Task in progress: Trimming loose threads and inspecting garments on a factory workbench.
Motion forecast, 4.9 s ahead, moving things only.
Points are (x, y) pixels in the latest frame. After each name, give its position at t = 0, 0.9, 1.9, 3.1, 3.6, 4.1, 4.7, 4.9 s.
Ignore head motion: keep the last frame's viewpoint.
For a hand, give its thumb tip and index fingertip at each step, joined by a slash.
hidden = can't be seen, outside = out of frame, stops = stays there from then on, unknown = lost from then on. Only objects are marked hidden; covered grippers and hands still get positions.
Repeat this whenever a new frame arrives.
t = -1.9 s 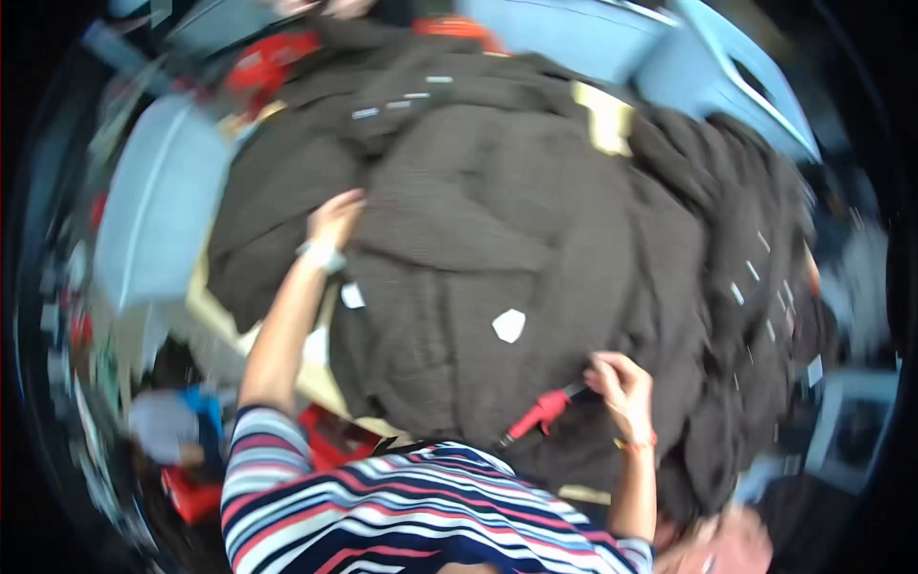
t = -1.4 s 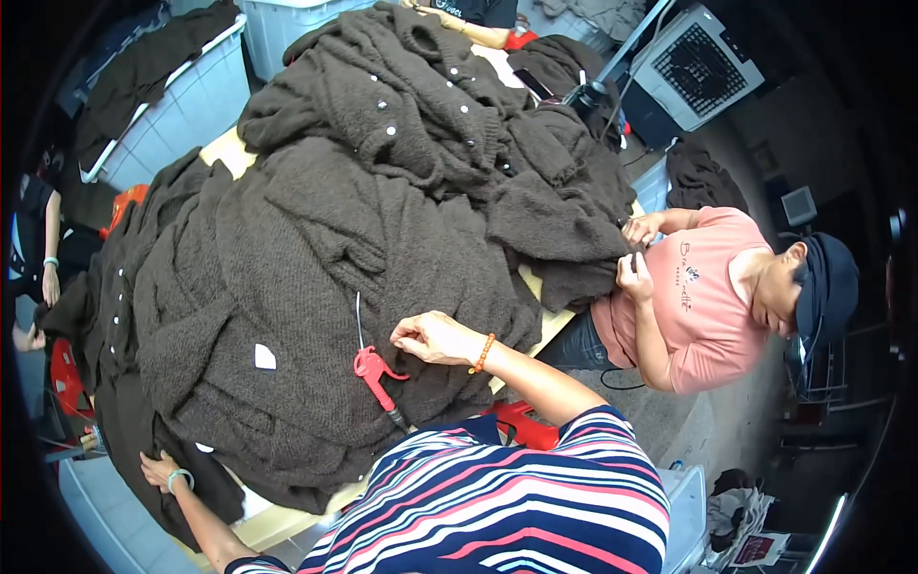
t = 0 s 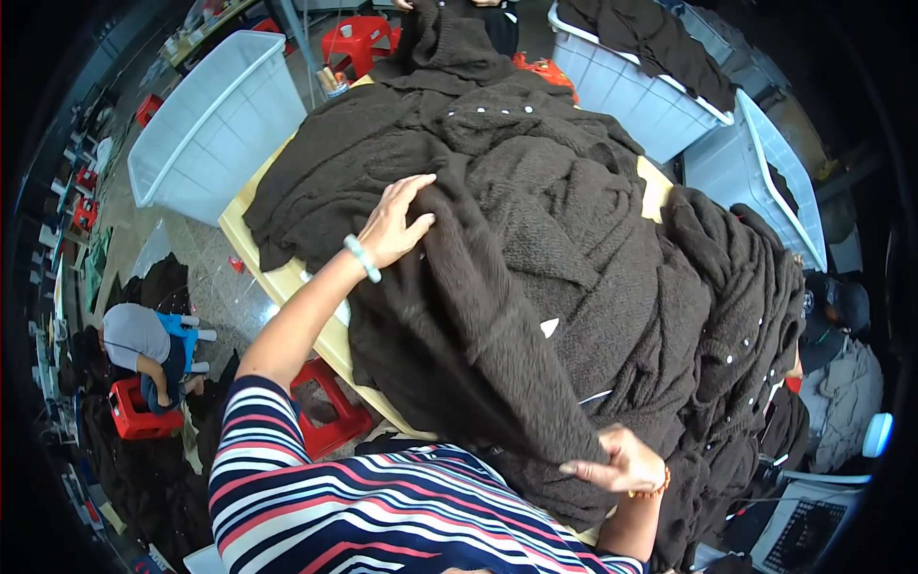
dark brown knit cardigan: (459, 323) (555, 404) (568, 321) (590, 332) (603, 341) (573, 298) (578, 309) (576, 308)
left hand: (427, 214)/(431, 172) (469, 329)/(468, 301) (453, 302)/(453, 285) (505, 234)/(509, 201) (487, 125)/(487, 131) (526, 160)/(519, 139) (515, 146)/(499, 124) (513, 152)/(507, 133)
right hand: (572, 470)/(563, 463) (748, 478)/(771, 447) (483, 440)/(484, 421) (604, 422)/(649, 389) (657, 454)/(653, 446) (648, 336)/(657, 323) (692, 322)/(703, 311) (677, 319)/(695, 306)

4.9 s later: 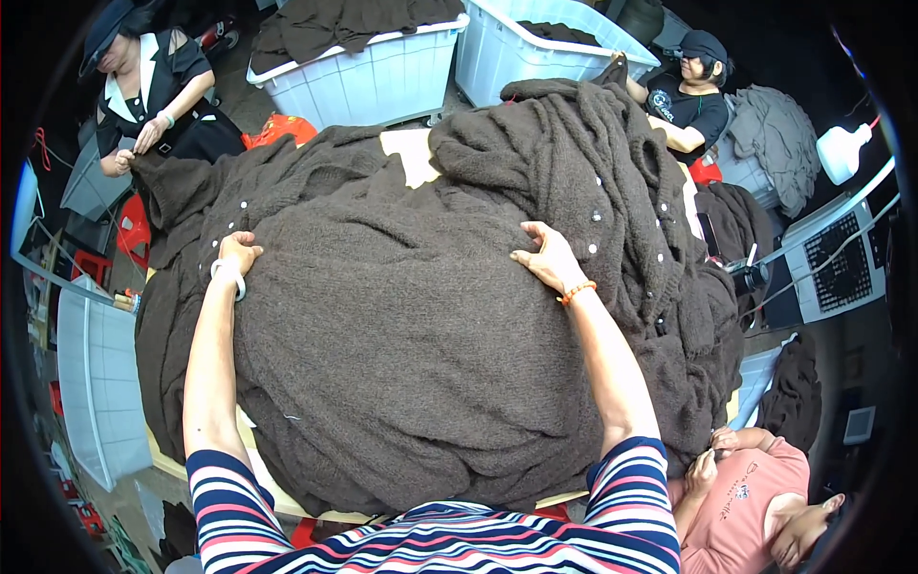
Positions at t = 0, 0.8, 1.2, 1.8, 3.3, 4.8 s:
dark brown knit cardigan: (409, 330) (450, 351) (411, 356) (367, 382) (363, 349) (445, 344)
left hand: (262, 250)/(249, 236) (242, 252)/(245, 245) (266, 359)/(261, 352) (299, 430)/(291, 408) (283, 346)/(280, 338) (262, 388)/(261, 394)
right hand: (510, 255)/(522, 224) (657, 275)/(660, 257) (630, 339)/(628, 328) (368, 429)/(342, 400) (304, 412)/(297, 402) (282, 405)/(281, 394)

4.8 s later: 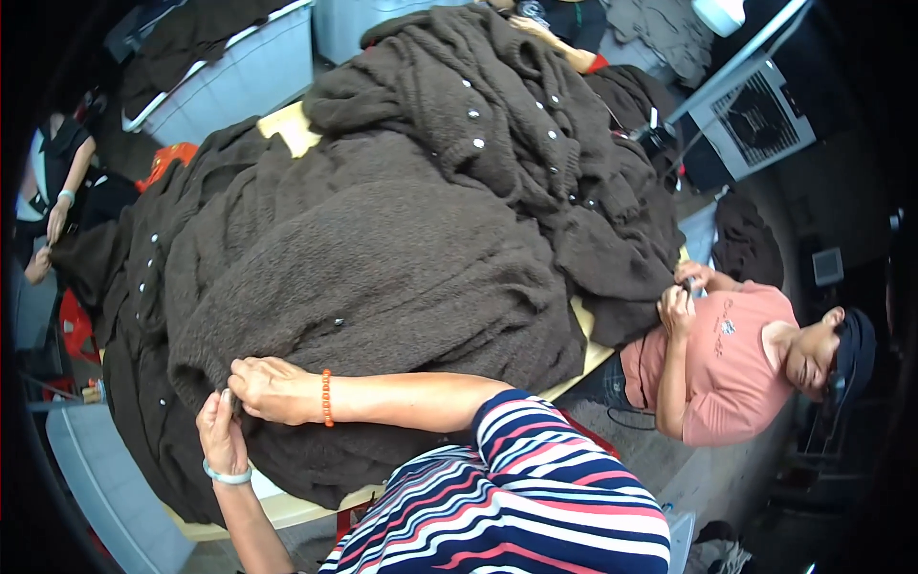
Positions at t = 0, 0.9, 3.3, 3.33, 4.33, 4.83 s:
dark brown knit cardigan: (373, 280) (336, 304) (332, 314) (334, 313) (315, 297) (318, 307)
left hand: (227, 393)/(229, 399) (252, 394)/(253, 385) (274, 360)/(274, 357) (273, 359)/(274, 358) (286, 374)/(292, 375) (291, 388)/(288, 380)
right hand: (248, 399)/(245, 389) (270, 390)/(258, 377) (311, 407)/(302, 401) (311, 406)/(303, 399) (301, 383)/(290, 371) (306, 388)/(295, 373)

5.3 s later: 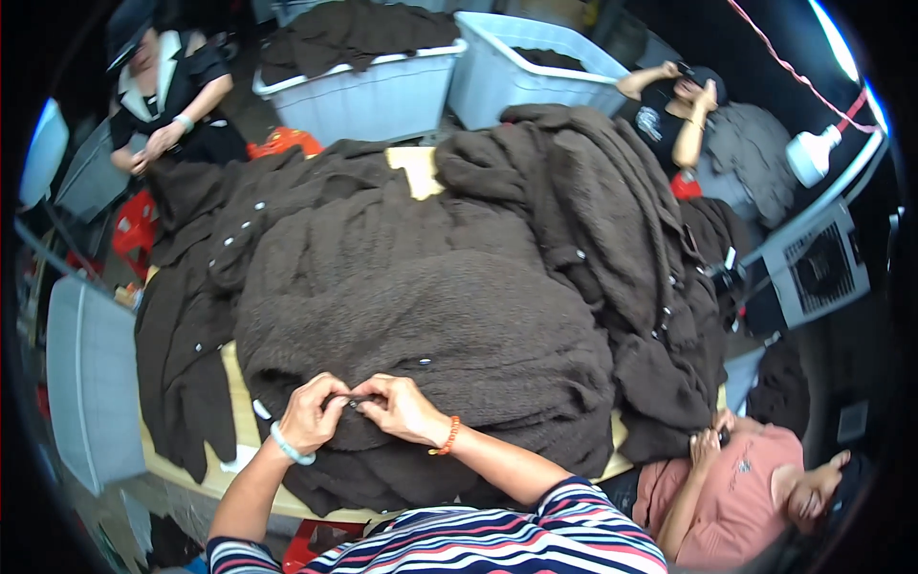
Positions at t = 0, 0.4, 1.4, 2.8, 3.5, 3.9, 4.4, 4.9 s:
dark brown knit cardigan: (438, 337) (441, 343) (379, 361) (375, 362) (372, 360) (369, 361) (374, 359) (391, 361)
left hand: (340, 399)/(341, 396) (332, 405)/(329, 406) (343, 409)/(346, 404) (350, 435)/(343, 427) (344, 436)/(339, 427) (349, 437)/(341, 432) (347, 440)/(339, 433) (350, 443)/(332, 415)
right hand: (364, 406)/(357, 394) (355, 414)/(350, 409) (361, 414)/(358, 407) (368, 429)/(366, 422) (357, 432)/(359, 425) (356, 433)/(351, 424) (358, 428)/(358, 426) (391, 436)/(390, 425)

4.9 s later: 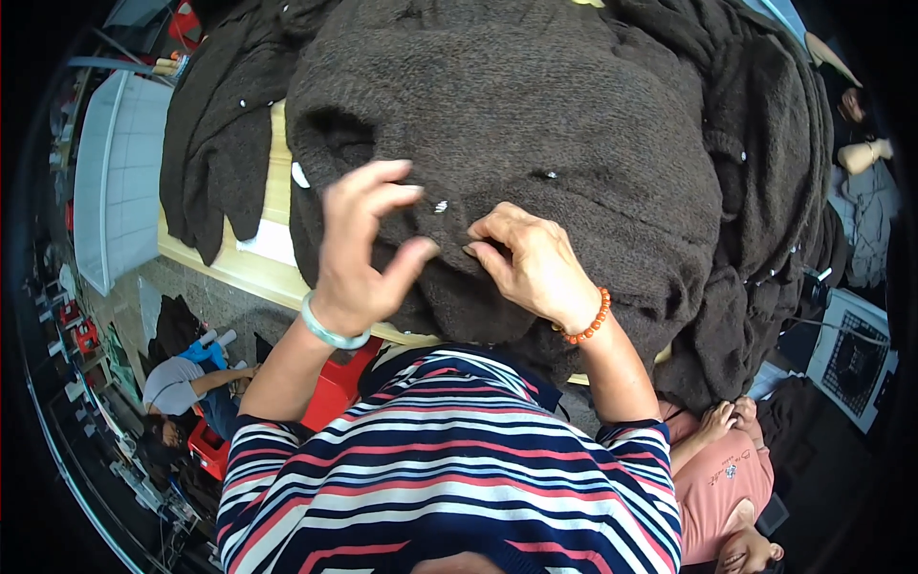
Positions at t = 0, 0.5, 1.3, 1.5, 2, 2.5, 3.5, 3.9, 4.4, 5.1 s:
dark brown knit cardigan: (516, 151) (527, 155) (540, 161) (541, 162) (538, 150) (555, 165) (579, 166) (590, 164) (586, 158) (551, 152)
left hand: (420, 241)/(413, 194) (455, 241)/(445, 226) (441, 228)/(451, 223) (443, 228)/(452, 226) (476, 139)/(479, 120) (487, 161)/(487, 153) (464, 188)/(466, 191) (459, 206)/(470, 190) (469, 198)/(479, 192) (483, 189)/(489, 184)
right hand: (476, 247)/(479, 232) (482, 210)/(480, 220) (476, 240)/(477, 230) (475, 240)/(477, 231) (472, 227)/(473, 215) (476, 230)/(485, 217) (479, 211)/(487, 183) (481, 213)/(488, 190) (489, 216)/(492, 197) (509, 212)/(504, 191)

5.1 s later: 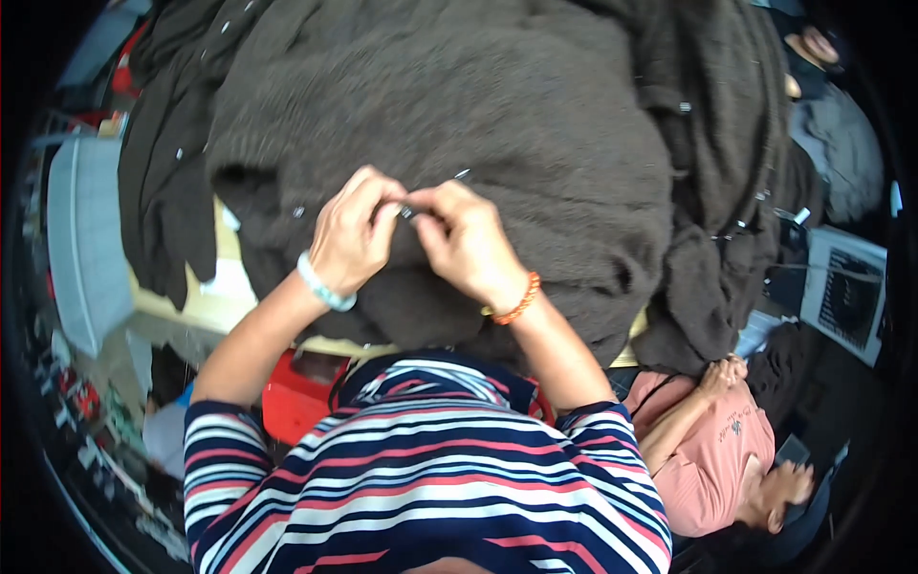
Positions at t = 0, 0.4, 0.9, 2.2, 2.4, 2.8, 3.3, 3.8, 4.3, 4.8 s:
dark brown knit cardigan: (452, 151) (420, 170) (410, 170) (411, 175) (416, 172) (421, 157) (424, 147) (434, 158) (452, 151) (441, 160)
left hand: (390, 204)/(394, 198) (391, 205)/(394, 199) (386, 214)/(390, 205) (386, 240)/(374, 225) (391, 257)/(382, 247) (407, 245)/(401, 242) (410, 241)/(401, 238) (405, 257)/(400, 255) (395, 247)/(382, 220) (439, 260)/(433, 243)
right hand: (422, 220)/(412, 201) (419, 220)/(413, 204) (424, 224)/(416, 216) (418, 243)/(414, 241) (412, 243)/(407, 238) (416, 244)/(422, 240) (417, 237)/(416, 226) (414, 247)/(416, 245) (452, 249)/(450, 233) (449, 252)/(447, 230)

